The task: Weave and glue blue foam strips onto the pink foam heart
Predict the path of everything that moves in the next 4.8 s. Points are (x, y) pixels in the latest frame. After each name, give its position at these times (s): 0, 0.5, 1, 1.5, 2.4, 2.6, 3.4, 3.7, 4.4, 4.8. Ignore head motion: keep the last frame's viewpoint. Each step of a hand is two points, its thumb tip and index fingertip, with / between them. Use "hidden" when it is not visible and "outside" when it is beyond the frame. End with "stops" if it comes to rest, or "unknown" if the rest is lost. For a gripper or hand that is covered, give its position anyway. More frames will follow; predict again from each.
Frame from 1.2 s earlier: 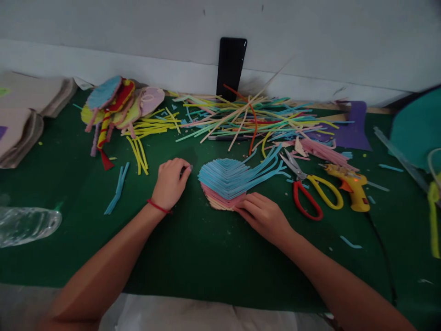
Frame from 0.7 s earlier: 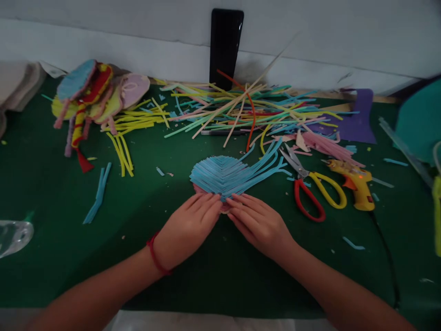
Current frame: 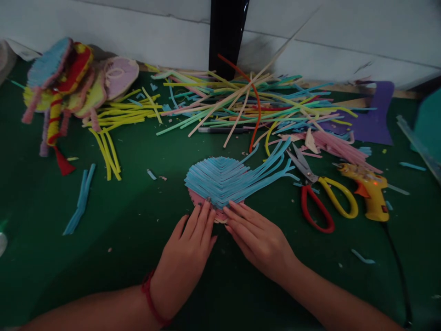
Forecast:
left hand: (213, 235)/(215, 213) (212, 236)/(215, 211) (216, 237)/(217, 211) (224, 240)/(219, 209) (225, 235)/(222, 209) (226, 237)/(222, 209) (228, 241)/(228, 211) (234, 254)/(222, 217) (231, 256)/(217, 219) (227, 244)/(220, 216)
right hand: (232, 229)/(222, 225) (233, 229)/(223, 224) (234, 230)/(223, 224) (233, 226)/(224, 207) (242, 200)/(239, 198) (241, 200)/(238, 199) (242, 201)/(236, 199) (241, 205)/(235, 201) (234, 217)/(216, 203) (234, 217)/(215, 204)

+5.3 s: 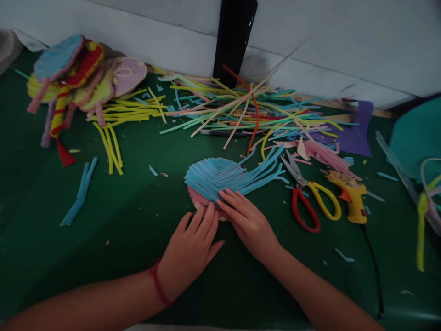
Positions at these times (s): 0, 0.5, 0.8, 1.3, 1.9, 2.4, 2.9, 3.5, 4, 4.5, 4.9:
left hand: (221, 235)/(219, 214) (229, 245)/(225, 215) (227, 240)/(227, 212) (223, 233)/(226, 209) (225, 233)/(227, 209) (223, 230)/(227, 207) (221, 228)/(225, 206) (220, 227)/(226, 206) (220, 227)/(225, 206) (221, 229)/(230, 213) (208, 211)/(209, 215)
right hand: (231, 214)/(214, 201) (236, 211)/(221, 200) (246, 201)/(236, 194) (244, 198)/(238, 196) (249, 194)/(243, 193) (242, 212)/(238, 194) (244, 212)/(240, 194) (242, 217)/(235, 196) (241, 215)/(234, 198) (246, 211)/(237, 197) (250, 201)/(251, 204)

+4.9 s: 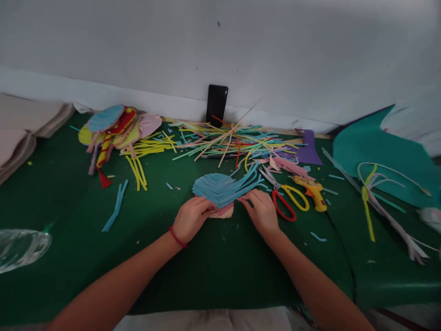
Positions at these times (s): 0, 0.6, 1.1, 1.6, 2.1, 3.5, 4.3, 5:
left hand: (214, 208)/(215, 211) (218, 210)/(219, 212) (218, 209)/(218, 214) (215, 207)/(217, 211) (203, 154)/(197, 150) unknown
right hand: (242, 198)/(243, 202) (203, 143)/(205, 144) (205, 141)/(207, 134) (209, 131)/(209, 128) (217, 137)/(214, 137) (224, 120)/(229, 113) (212, 127)/(221, 121) (212, 125)/(221, 122)

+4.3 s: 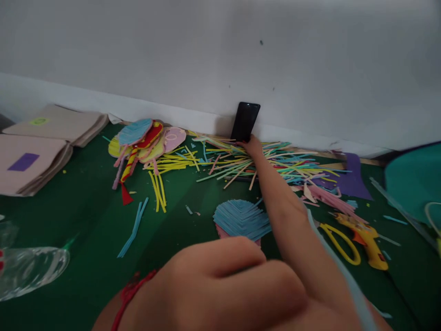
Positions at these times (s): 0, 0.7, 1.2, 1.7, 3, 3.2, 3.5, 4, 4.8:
long light blue strip: hidden (313, 248) (308, 244) (316, 253) (403, 325) (405, 328) outside (327, 259) (281, 248)
red pipe cleaner: hidden hidden hidden hidden (287, 138) (288, 141) (290, 147) hidden hidden
right hand: (236, 142)/(246, 136) (237, 140)/(246, 137) (238, 138)/(246, 136) (215, 137)/(219, 137) (284, 132)/(290, 128) unknown

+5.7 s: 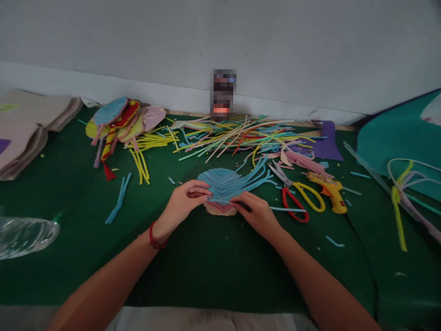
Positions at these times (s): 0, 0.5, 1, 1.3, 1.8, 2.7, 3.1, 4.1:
long light blue strip: (241, 203) (241, 201) (244, 199) (244, 202) (243, 202) (240, 204) (243, 192) (234, 201)
left hand: (211, 196)/(207, 187) (211, 196)/(205, 187) (207, 196)/(205, 192) (210, 197)/(209, 195) (213, 203)/(210, 198) (207, 191)/(206, 201) (208, 196)/(206, 192) (200, 183)/(202, 185)
right hand: (233, 204)/(229, 204) (236, 200)/(233, 201) (238, 199)/(234, 200) (237, 200)/(233, 201) (238, 201)/(233, 200) (234, 205)/(229, 201) (244, 194)/(242, 193) (235, 204)/(232, 202)

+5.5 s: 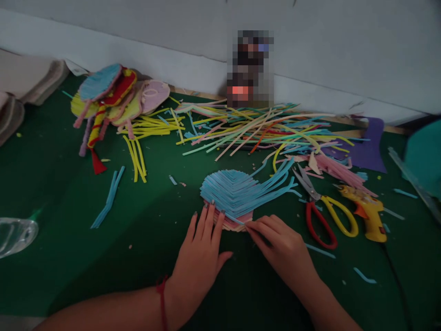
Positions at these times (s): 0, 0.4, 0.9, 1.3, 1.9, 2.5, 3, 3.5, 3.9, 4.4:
long light blue strip: (252, 228) (252, 228) (252, 229) (249, 230) (249, 229) (249, 228) (249, 226) (251, 223) (250, 215) (254, 211)
right hand: (252, 229)/(245, 228) (251, 229)/(245, 229) (251, 226)/(245, 229) (247, 227)/(241, 223) (244, 225)/(238, 221) (246, 225)/(237, 221) (245, 225)/(236, 222) (242, 223)/(236, 223) (239, 216)/(237, 222) (265, 214)/(254, 211)

